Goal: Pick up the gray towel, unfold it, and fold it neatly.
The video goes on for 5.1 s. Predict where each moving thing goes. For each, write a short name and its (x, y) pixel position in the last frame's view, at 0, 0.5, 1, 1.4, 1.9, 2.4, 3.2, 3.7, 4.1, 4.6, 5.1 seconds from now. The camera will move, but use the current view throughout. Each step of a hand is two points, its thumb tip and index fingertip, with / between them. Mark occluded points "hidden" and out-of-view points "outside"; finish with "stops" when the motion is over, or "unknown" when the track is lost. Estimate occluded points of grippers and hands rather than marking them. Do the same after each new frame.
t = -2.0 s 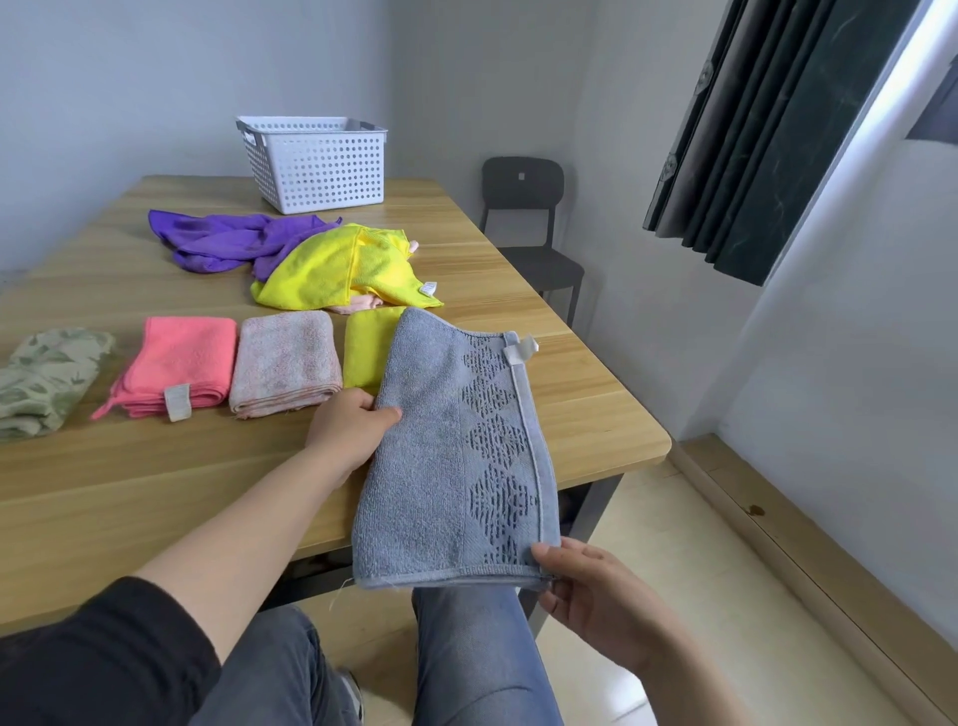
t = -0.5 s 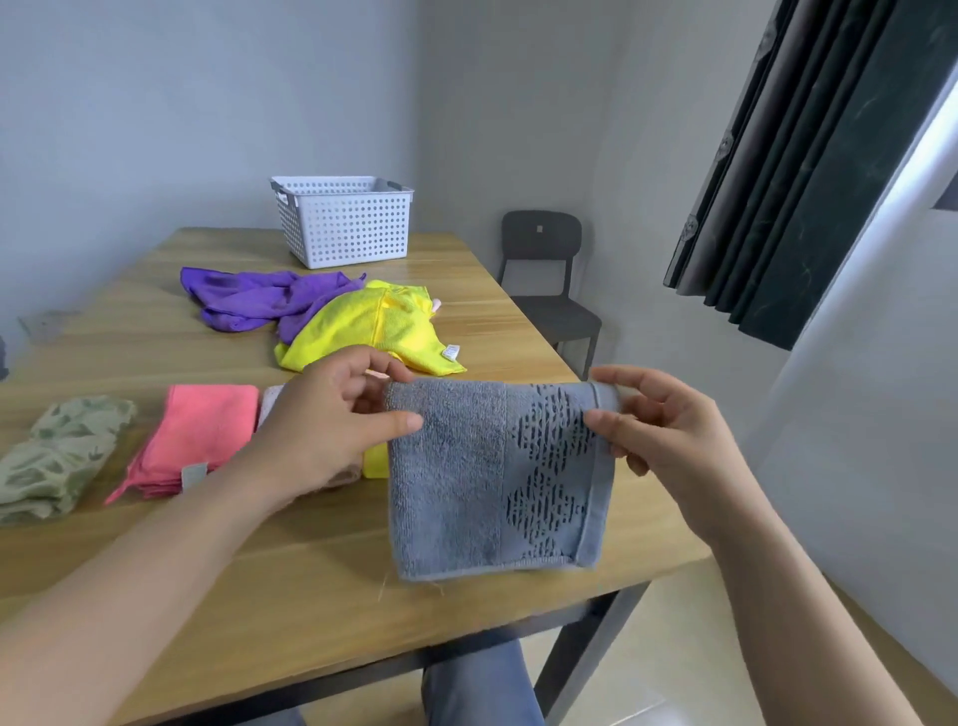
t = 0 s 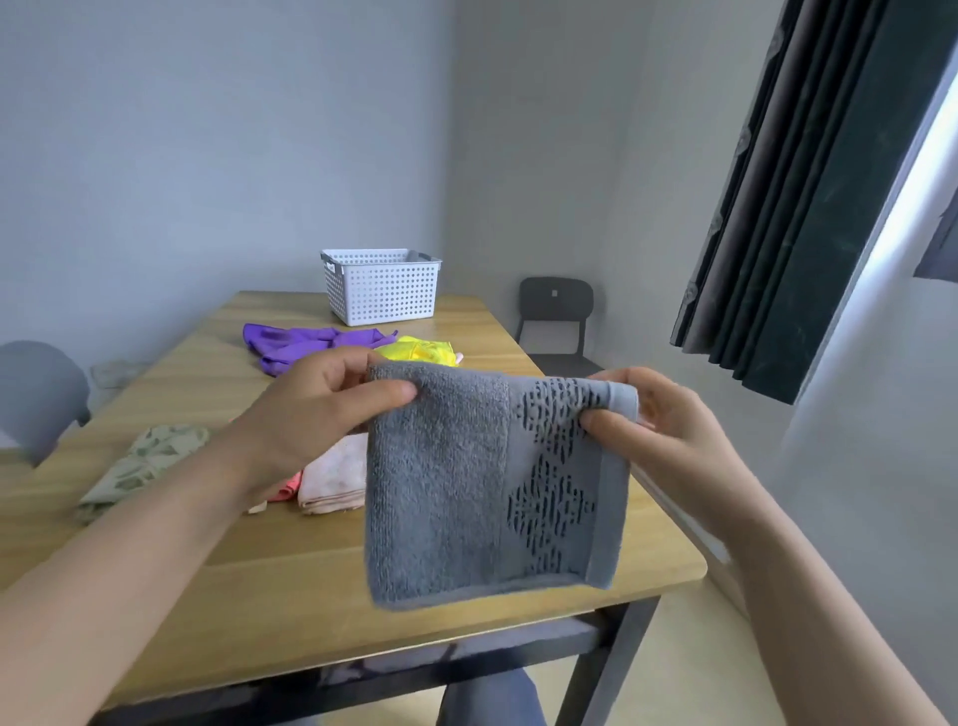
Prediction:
gray patterned towel: (494, 482) (473, 543) (475, 537) (472, 544) (476, 539) (469, 547) (484, 557) (493, 558) (525, 571) (576, 540) (576, 528)
left hand: (428, 395)/(426, 386) (412, 472)/(396, 479) (429, 519)/(401, 490) (411, 564)/(412, 547) (424, 535)/(380, 501) (447, 534)/(434, 519) (434, 530)/(409, 511) (426, 529)/(388, 496) (512, 547)/(490, 492) (558, 510)/(544, 462) (576, 534)/(555, 487)
right hand: (578, 411)/(580, 409) (510, 460)/(516, 475) (522, 510)/(537, 503) (525, 539)/(540, 516) (531, 529)/(562, 509) (507, 535)/(541, 479) (511, 505)/(532, 509) (520, 502)/(539, 502) (551, 507)/(582, 543) (605, 506)/(636, 533) (607, 517)/(590, 491)

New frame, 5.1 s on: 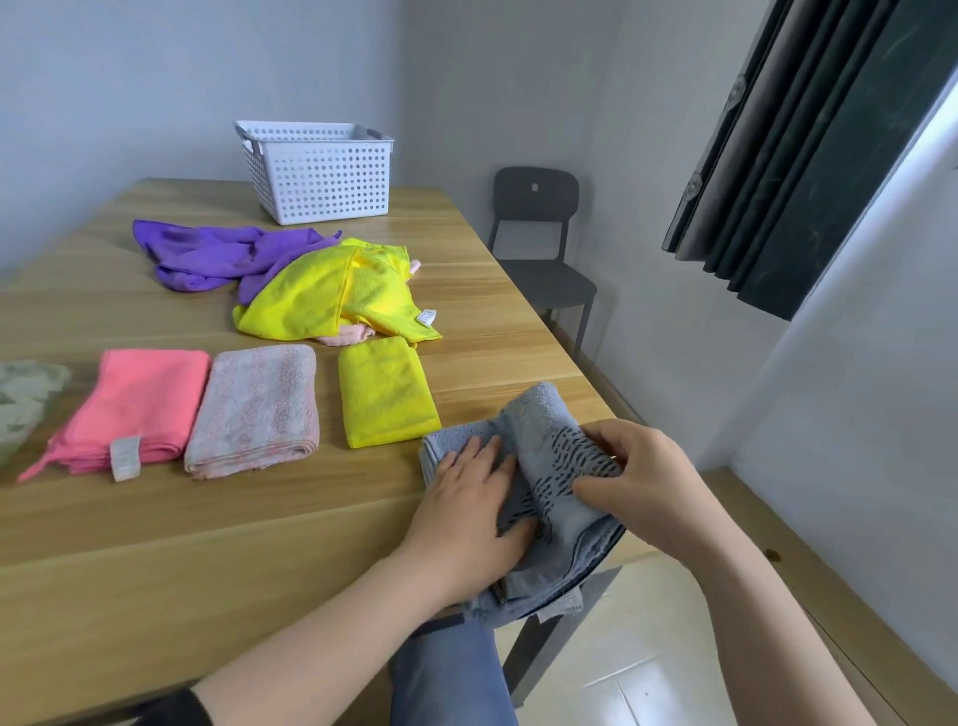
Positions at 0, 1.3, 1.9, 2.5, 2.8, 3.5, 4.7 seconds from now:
gray patterned towel: (542, 497) (480, 492) (501, 512) (485, 498) (491, 503) (521, 511) (510, 389)
left hand: (541, 506)/(520, 440) (415, 435)/(421, 410) (482, 474)/(464, 418) (402, 437)/(409, 404) (404, 471)/(402, 443) (462, 475)/(462, 437) (403, 341)/(408, 339)
right hand: (582, 486)/(562, 451) (496, 628)/(457, 575) (506, 573)/(515, 505) (449, 541)/(463, 437) (503, 526)/(484, 459) (599, 487)/(583, 451) (473, 347)/(498, 319)

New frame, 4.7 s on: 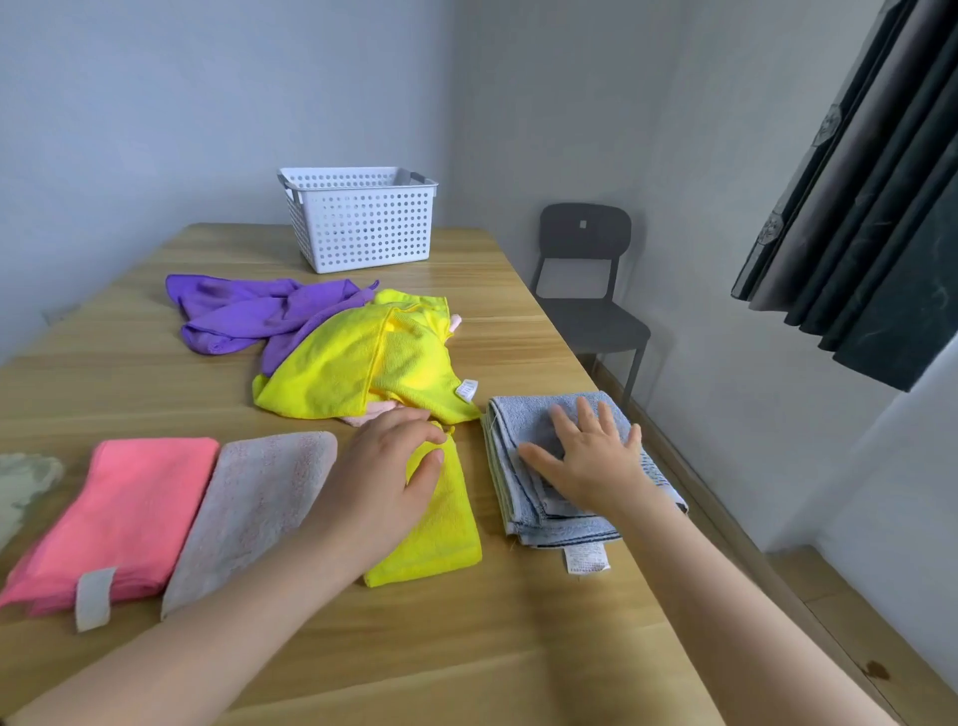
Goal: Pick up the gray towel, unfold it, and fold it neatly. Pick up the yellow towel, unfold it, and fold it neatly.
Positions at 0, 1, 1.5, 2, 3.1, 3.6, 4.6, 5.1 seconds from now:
gray patterned towel: (561, 472) (603, 464) stops
yellow towel: (356, 359) (354, 352) (354, 357) (356, 328) (360, 531) (385, 536) (360, 683) (402, 629)
left hand: (439, 454)/(445, 443) (356, 404)/(342, 367) (309, 320)/(313, 338) (193, 186)/(173, 242) (95, 275)/(46, 340) (229, 356)/(205, 397) (291, 562)/(252, 587) (242, 531)/(218, 556)
right hand: (523, 441)/(552, 401) (393, 370)/(382, 341) (363, 343)/(364, 333) (398, 218)/(422, 230) (517, 326)/(563, 353) (517, 365)/(524, 382) (418, 415)/(414, 432) (630, 346)/(612, 362)

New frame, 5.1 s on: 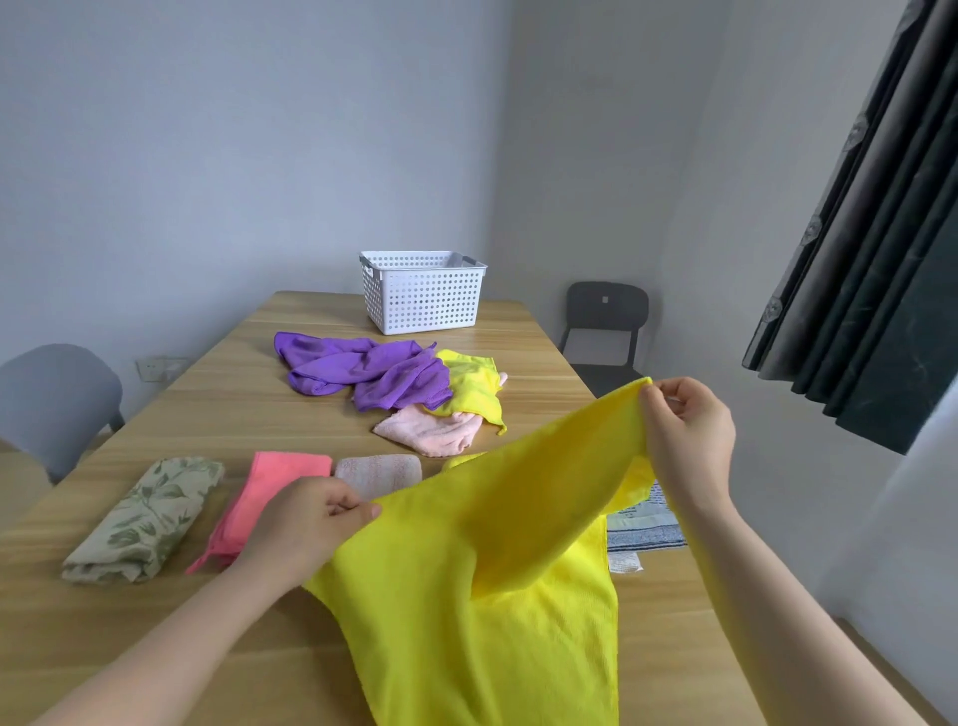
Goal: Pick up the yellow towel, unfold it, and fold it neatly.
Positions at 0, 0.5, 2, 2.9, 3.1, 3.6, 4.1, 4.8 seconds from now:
yellow towel: (494, 584) (470, 678) (452, 720) (442, 663) (420, 632) (441, 463) (438, 562) (485, 580)
left hand: (380, 509)/(363, 526) (389, 572)/(374, 539) (361, 625)/(335, 622) (300, 530)/(284, 524) (296, 481)/(273, 481) (257, 287)/(249, 271) (260, 256)/(213, 239) (420, 427)/(417, 420)
right hand: (653, 386)/(642, 397) (452, 560)/(457, 576) (374, 622)/(376, 616) (461, 557)/(475, 541) (506, 491)/(514, 485) (573, 299)/(570, 267) (609, 276)/(615, 283) (582, 443)/(586, 446)

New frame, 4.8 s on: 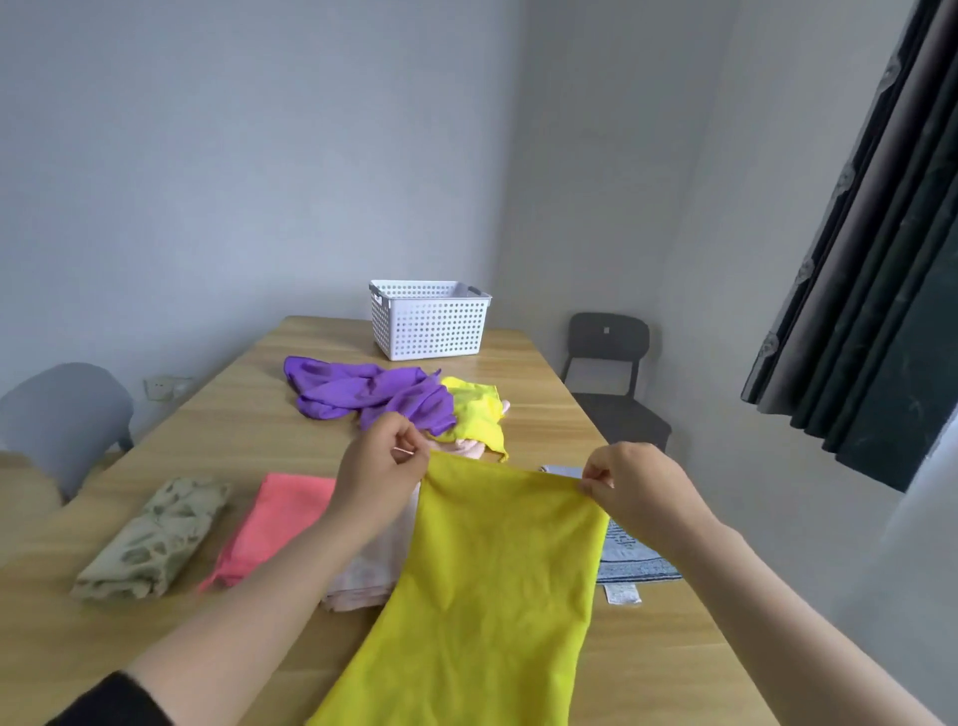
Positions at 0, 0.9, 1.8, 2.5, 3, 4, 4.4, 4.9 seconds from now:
yellow towel: (486, 606) (479, 603) (488, 637) (543, 590) (517, 554) (477, 643) (407, 649) (390, 674)
left hand: (428, 454)/(426, 447) (478, 496)/(466, 487) (454, 590)/(448, 585) (415, 605)/(412, 614) (352, 518)/(340, 514) (354, 520)/(320, 564) (366, 552)/(343, 596) (384, 562)/(391, 565)
right hand: (581, 473)/(585, 477) (496, 491)/(495, 486) (524, 476)/(519, 481) (610, 388)/(606, 395) (661, 408)/(654, 421) (587, 530)/(589, 545) (454, 552)/(461, 559) (385, 574)/(396, 581)

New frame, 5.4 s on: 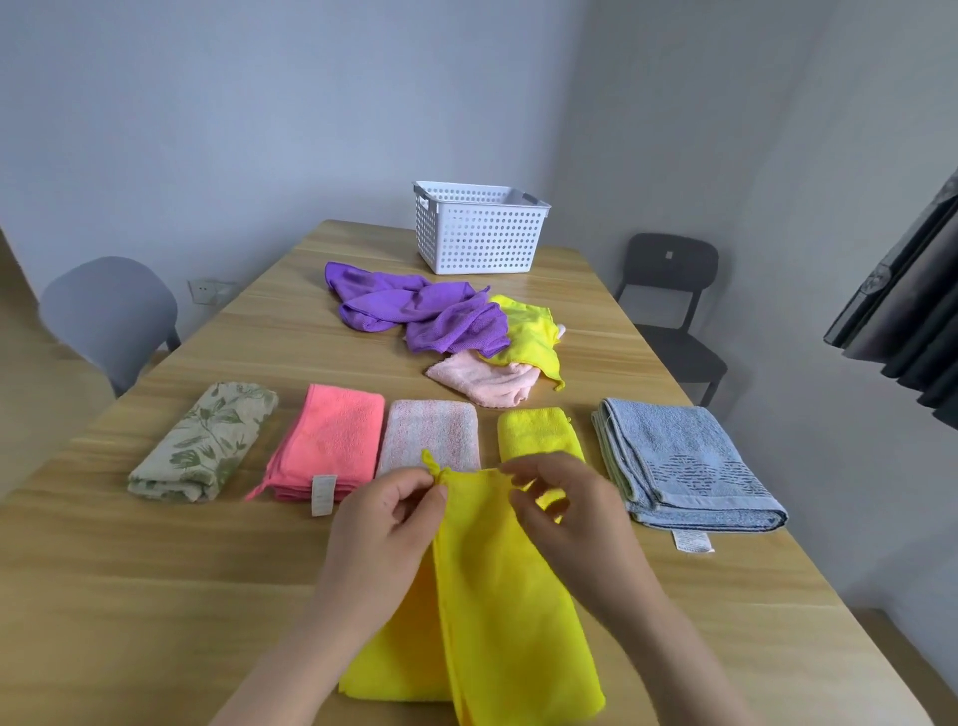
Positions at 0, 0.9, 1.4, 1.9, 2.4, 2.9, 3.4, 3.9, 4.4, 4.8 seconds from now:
yellow towel: (482, 599) (427, 535) (516, 489) (487, 631) (494, 631) (490, 632) (485, 616) (504, 623) (495, 626) (506, 649)
left hand: (454, 482)/(440, 521) (393, 356)/(368, 396) (354, 346)/(364, 395) (407, 482)/(409, 514) (450, 537)/(454, 514) (462, 638)/(463, 571) (415, 524)/(413, 482) (525, 628)/(514, 544) outside/(461, 638) outside/(468, 669)
right hand: (514, 496)/(494, 474) (523, 471)/(527, 439) (570, 433)/(633, 395) (553, 517)/(578, 488) (582, 576)/(600, 539) outside/(580, 672) outside/(550, 666) outside outside/(535, 654) outside/(570, 689)

